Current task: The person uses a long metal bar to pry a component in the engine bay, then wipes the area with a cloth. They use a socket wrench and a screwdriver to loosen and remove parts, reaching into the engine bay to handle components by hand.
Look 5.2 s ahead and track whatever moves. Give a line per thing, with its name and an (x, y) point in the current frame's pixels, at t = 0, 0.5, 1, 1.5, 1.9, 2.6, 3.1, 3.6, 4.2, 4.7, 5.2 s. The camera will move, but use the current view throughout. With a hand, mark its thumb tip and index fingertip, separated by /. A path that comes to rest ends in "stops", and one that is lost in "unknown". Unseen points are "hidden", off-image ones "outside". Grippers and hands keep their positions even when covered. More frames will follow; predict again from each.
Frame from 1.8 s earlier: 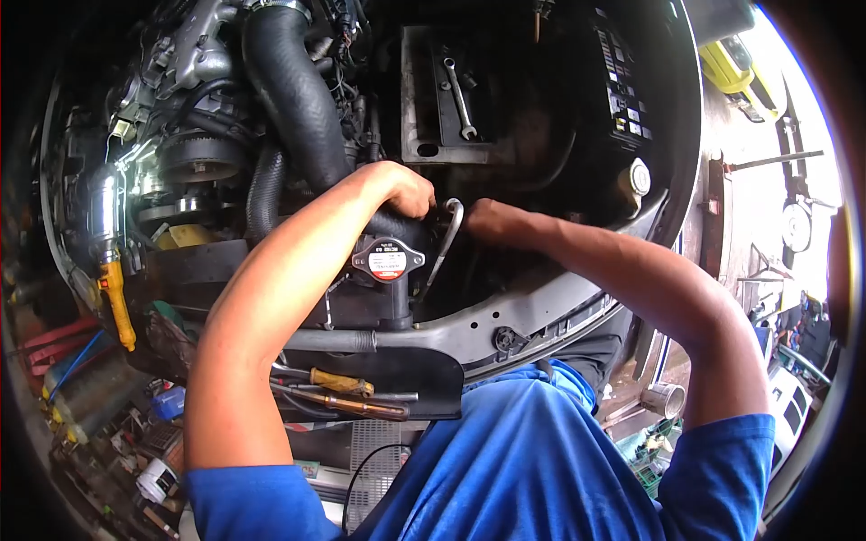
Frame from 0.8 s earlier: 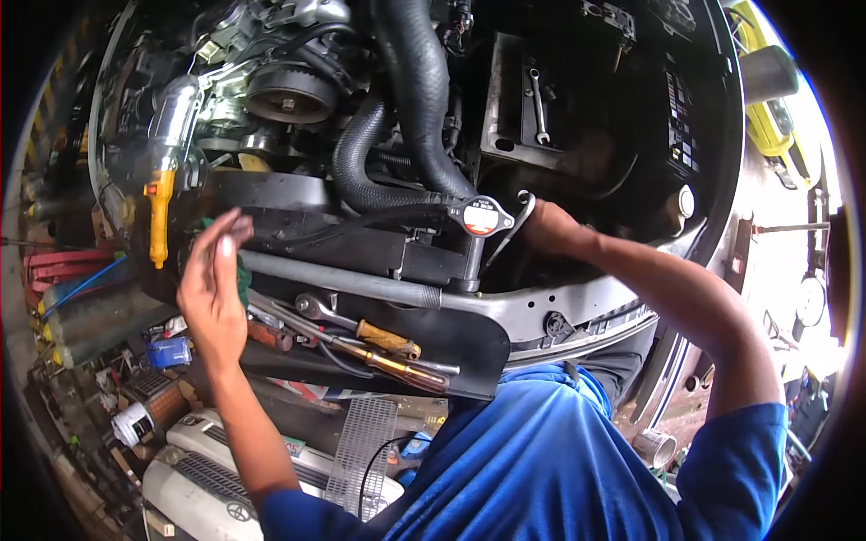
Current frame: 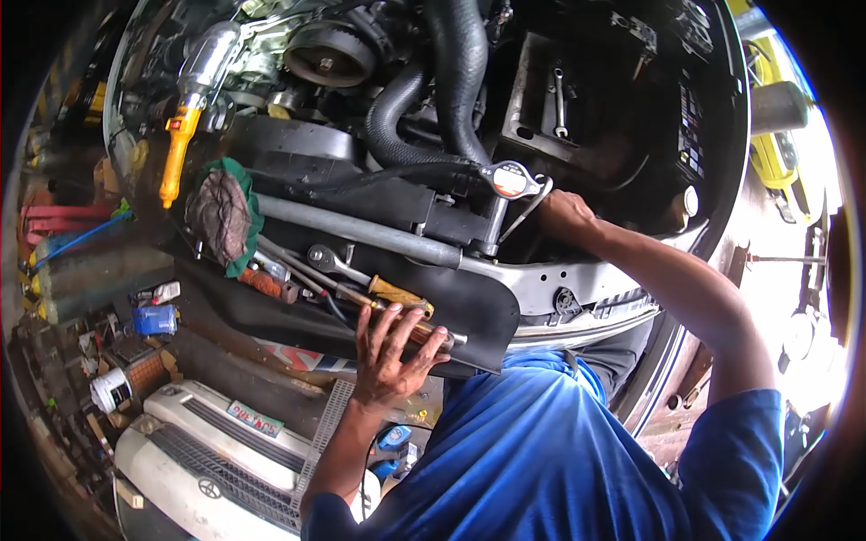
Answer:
ratchet wrench with yellow handle: (372, 284) (372, 284) (372, 284) (372, 284) (372, 284) (378, 285) (547, 353) (559, 361) (554, 368) (599, 323) (651, 320)
metal socket extension bar: hidden hidden (631, 196) (603, 314) (472, 375) (312, 339) (495, 360) (515, 362) (512, 373) (538, 391) hidden
left hand: (447, 355)/(444, 330) (342, 320)/(310, 298) (387, 310)/(365, 281) (567, 372)/(593, 348) (458, 383)/(456, 354) (325, 358)/(323, 339) (481, 360)/(481, 345) (497, 362)/(498, 348) (504, 376)/(498, 360) (537, 395)/(540, 375) (589, 375)/(593, 337)
right hand: (543, 210)/(537, 205) (533, 216)/(538, 220) (637, 210)/(644, 221) (617, 332)/(614, 317) (498, 370)/(500, 345) (380, 300)/(392, 280) (557, 344)/(525, 354) (573, 352)/(548, 372) (571, 369)/(537, 355) (648, 327)/(601, 338) (616, 374)/(595, 348)

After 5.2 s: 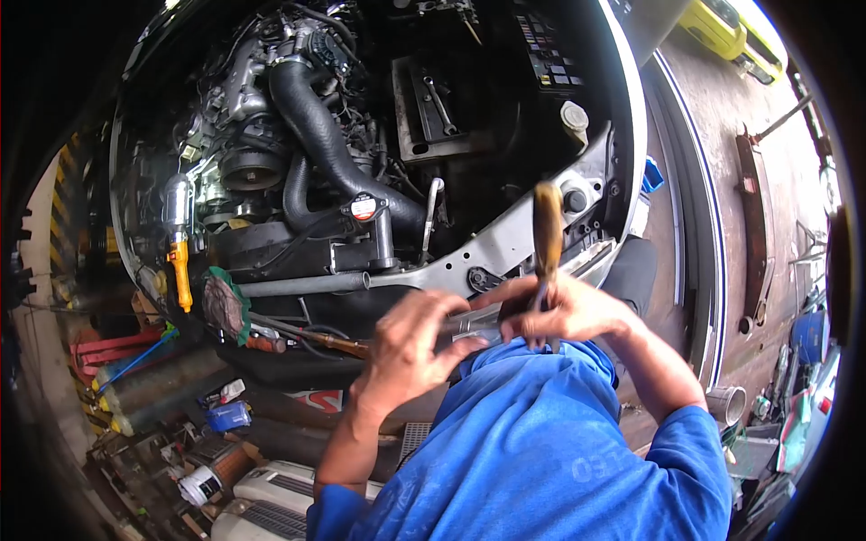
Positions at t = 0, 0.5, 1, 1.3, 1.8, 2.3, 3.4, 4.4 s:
ratchet wrench with yellow handle: (545, 260) (441, 148) (445, 162) (446, 193) (474, 167) (481, 156) (493, 147) (472, 174)
left hand: (480, 338)/(462, 302) (333, 293)/(326, 282) (283, 257)/(273, 246) (288, 226)/(280, 211) (289, 226)/(286, 219) stops
right hand: (510, 329)/(481, 311) (470, 181)/(485, 182) (458, 191)/(473, 194) (456, 207)/(469, 205) (459, 196)/(468, 205) (478, 193)/(483, 194) (489, 199)/(487, 193) (485, 204)/(483, 197)

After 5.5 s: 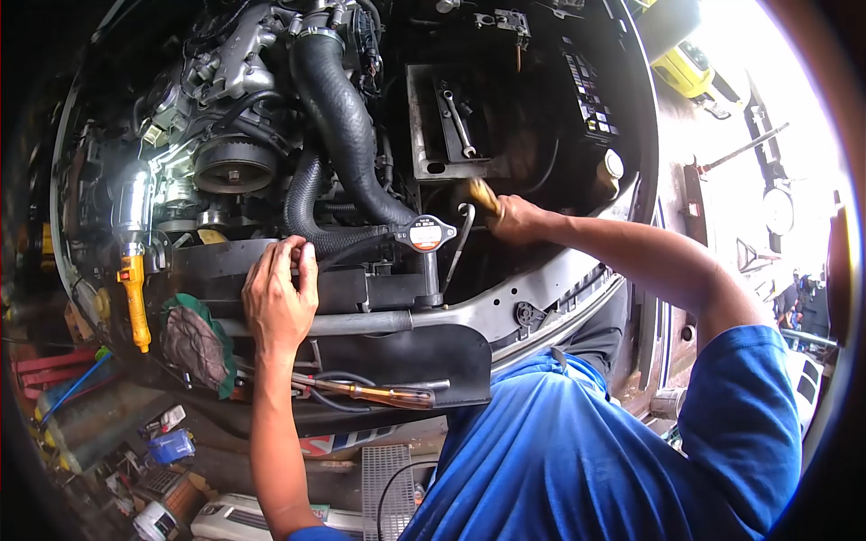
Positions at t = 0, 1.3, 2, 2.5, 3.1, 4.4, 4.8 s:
ratchet wrench with yellow handle: (491, 204) (494, 171) (471, 222) (489, 222) (479, 225) (482, 177) (496, 175)
left hand: (307, 248)/(300, 243) (307, 253)/(296, 244) (446, 279)/(436, 245) (489, 190)/(486, 193) (490, 216)/(458, 203) (500, 174)/(492, 194) (524, 255)/(507, 235)
right hand: (491, 218)/(496, 218) (482, 215)/(490, 231) (490, 229)/(492, 228) (491, 243)/(483, 234) (488, 224)/(483, 224) (504, 246)/(498, 240) (500, 229)/(495, 226)

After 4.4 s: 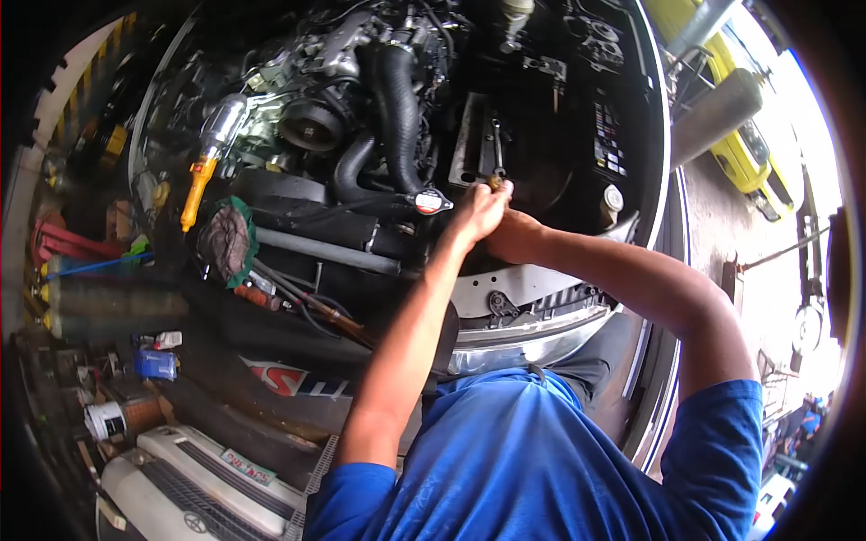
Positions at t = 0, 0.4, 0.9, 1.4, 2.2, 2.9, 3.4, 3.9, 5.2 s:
ratchet wrench with yellow handle: (497, 185) (516, 195) (514, 194) (502, 201) (534, 196) (531, 192) (516, 197) (530, 195) (523, 197)
left hand: (509, 183)/(503, 202) (492, 224)/(490, 216) (296, 177)/(288, 174) stops
right hand: (502, 249)/(499, 245) (509, 243)/(505, 240) (514, 248)/(517, 243) (513, 244)/(514, 239) (508, 247)/(515, 245) (508, 246)/(520, 240) (508, 247)/(513, 245) (514, 250)/(519, 244) (508, 244)/(513, 243)

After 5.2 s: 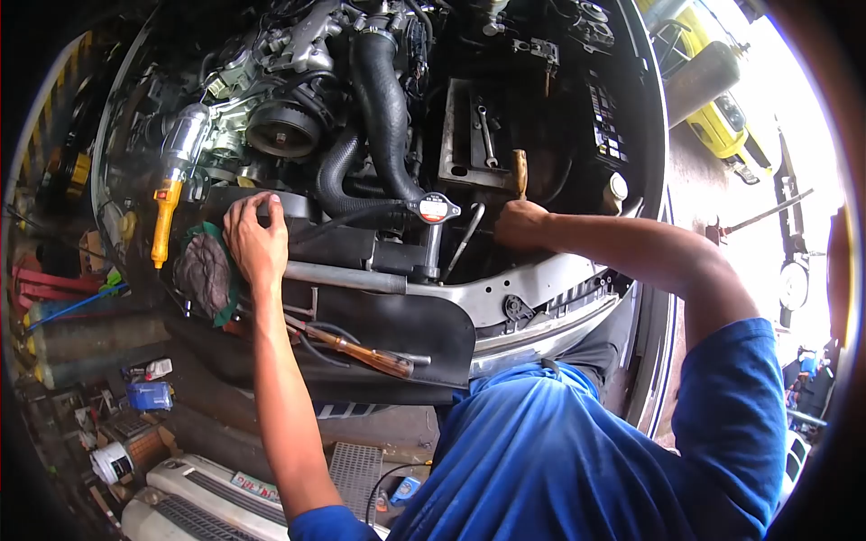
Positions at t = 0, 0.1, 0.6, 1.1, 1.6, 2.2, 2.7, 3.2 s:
ratchet wrench with yellow handle: (521, 188) (521, 186) (506, 190) (523, 187) (499, 191) (530, 187) (538, 186) (539, 186)

